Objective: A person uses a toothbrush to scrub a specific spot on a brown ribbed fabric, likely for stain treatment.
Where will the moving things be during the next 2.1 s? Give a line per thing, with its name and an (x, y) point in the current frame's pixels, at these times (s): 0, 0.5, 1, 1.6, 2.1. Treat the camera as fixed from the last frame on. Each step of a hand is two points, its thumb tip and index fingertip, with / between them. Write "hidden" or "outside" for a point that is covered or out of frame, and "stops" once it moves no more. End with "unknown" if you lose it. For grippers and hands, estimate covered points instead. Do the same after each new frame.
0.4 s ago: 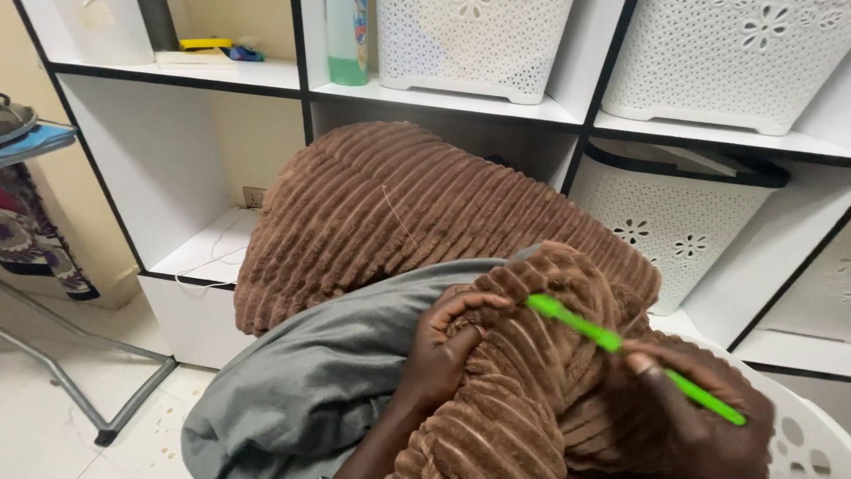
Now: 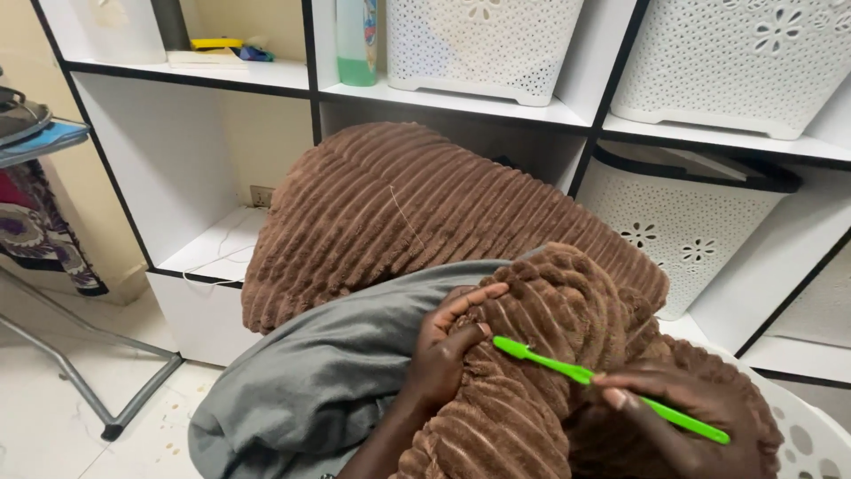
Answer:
green toothbrush: (609, 387) (617, 368) (605, 371) (661, 344) (653, 347)
brown ribbed fabric: (525, 362) (523, 357) (521, 355) (537, 359) (544, 363)
left hand: (484, 323)/(505, 287) (489, 320)/(501, 283) (478, 314)/(490, 275) (515, 332)/(515, 266) (513, 341)/(517, 329)
right hand: (621, 391)/(608, 373) (624, 385)/(612, 367) (617, 377)/(603, 356) (668, 348)/(663, 329) (655, 343)/(654, 328)

